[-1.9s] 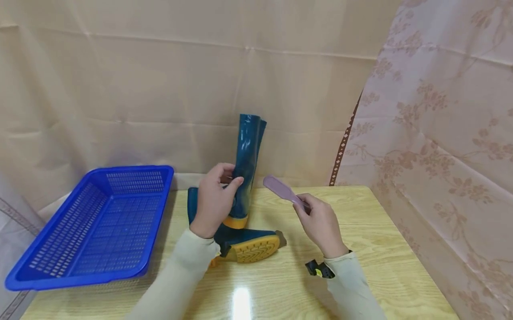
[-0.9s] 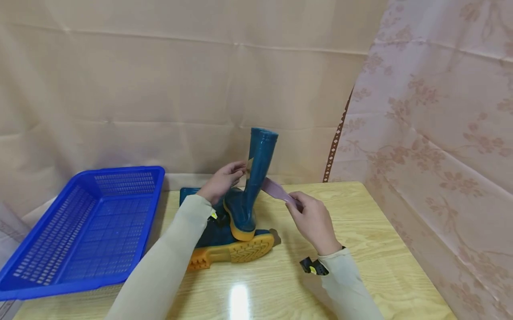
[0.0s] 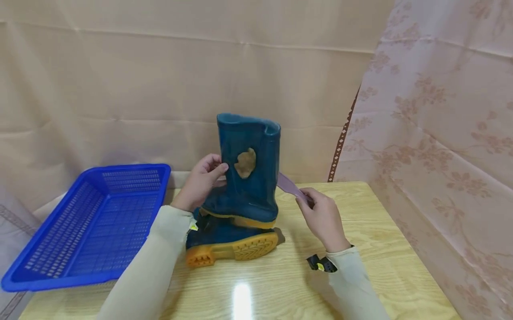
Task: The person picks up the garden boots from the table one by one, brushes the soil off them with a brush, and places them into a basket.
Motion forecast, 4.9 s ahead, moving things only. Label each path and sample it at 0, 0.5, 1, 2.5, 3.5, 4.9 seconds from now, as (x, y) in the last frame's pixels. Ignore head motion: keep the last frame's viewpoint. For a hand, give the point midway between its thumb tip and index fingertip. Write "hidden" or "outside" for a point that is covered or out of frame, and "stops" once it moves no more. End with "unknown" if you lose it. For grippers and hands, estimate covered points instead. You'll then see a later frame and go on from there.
teal rubber boot with yellow sole: (246, 177) (241, 192) (242, 196) (247, 198) (245, 197) (241, 199)
mauve plastic brush: (293, 189) (312, 171) (271, 195) (271, 196) (270, 193) (266, 197)
flat brown clump of soil: (245, 163) (247, 184) (250, 184) (255, 188) (255, 176) (250, 174)
left hand: (228, 165) (223, 185) (231, 184) (237, 193) (234, 187) (233, 190)
right hand: (298, 195) (319, 184) (285, 203) (280, 203) (279, 202) (276, 202)

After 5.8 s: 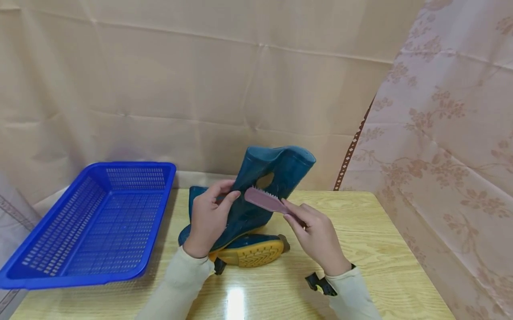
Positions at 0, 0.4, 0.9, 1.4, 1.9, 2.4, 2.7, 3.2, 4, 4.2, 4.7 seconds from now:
mauve plastic brush: (273, 204) (272, 209) (275, 209) (270, 212) (277, 210) stops
flat brown clump of soil: (265, 180) (264, 188) (264, 185) (267, 190) (265, 185) (264, 183) (272, 192) (270, 189) (266, 187) (270, 191) (271, 189)
right hand: (284, 210) (285, 212) (285, 219) (283, 221) (288, 220) stops

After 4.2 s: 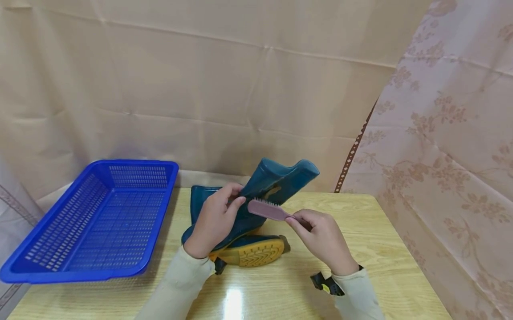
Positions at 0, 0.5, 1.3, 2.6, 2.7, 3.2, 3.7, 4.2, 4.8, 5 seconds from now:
mauve plastic brush: (276, 213) (279, 211) (280, 213) (283, 213) (286, 212) (285, 212) (286, 215) (287, 226) (277, 212) (282, 213)
flat brown clump of soil: (273, 191) (273, 190) (272, 191) (270, 189) (274, 193) (280, 198) (282, 200) (274, 212) (294, 251) (294, 251)
right hand: (287, 222) (289, 221) (291, 222) (293, 222) (294, 221) (295, 221) (295, 224) (297, 235) (290, 222) (292, 223)

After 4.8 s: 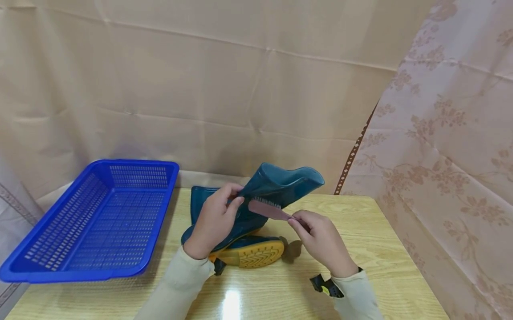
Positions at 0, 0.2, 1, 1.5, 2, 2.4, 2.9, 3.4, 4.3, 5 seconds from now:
mauve plastic brush: (277, 213) (281, 214) (278, 213) (283, 214) (280, 207) (282, 215) (278, 209) (279, 219) (282, 203) (279, 205)

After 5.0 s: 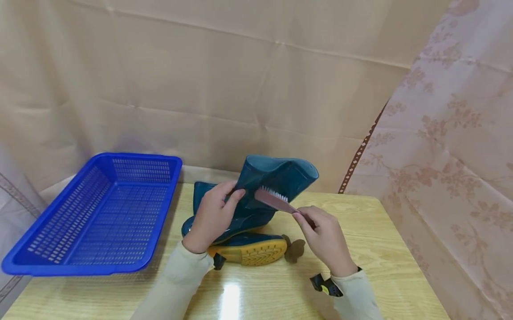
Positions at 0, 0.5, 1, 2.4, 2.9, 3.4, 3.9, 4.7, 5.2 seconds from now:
mauve plastic brush: (282, 204) (282, 220) (284, 202) (282, 207) (281, 224) (285, 201) (274, 229) (279, 207) (275, 225)
right hand: (294, 216) (292, 228) (296, 215) (294, 218) (291, 231) (296, 215) (287, 236) (291, 218) (286, 232)

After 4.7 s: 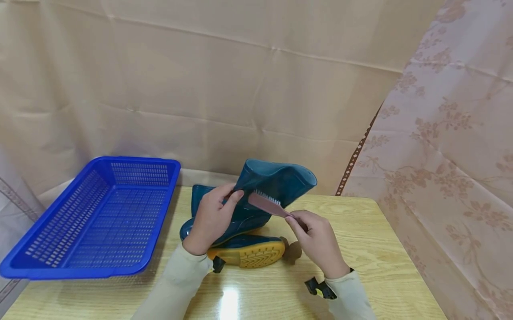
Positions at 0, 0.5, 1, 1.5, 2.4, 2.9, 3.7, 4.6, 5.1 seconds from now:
teal rubber boot with yellow sole: (253, 201) (255, 201) (254, 200) (251, 201) (256, 202) (252, 199) (247, 192) (231, 173) (191, 160)
mauve plastic brush: (276, 209) (273, 227) (279, 226) (278, 228) (276, 210) (282, 222) (298, 222) (323, 231) (324, 232)
left hand: (244, 191) (244, 191) (244, 191) (241, 188) (247, 191) (242, 188) (231, 173) (209, 152) (164, 142)
right hand: (287, 220) (283, 234) (288, 234) (289, 234) (289, 220) (290, 229) (307, 234) (331, 247) (332, 247)

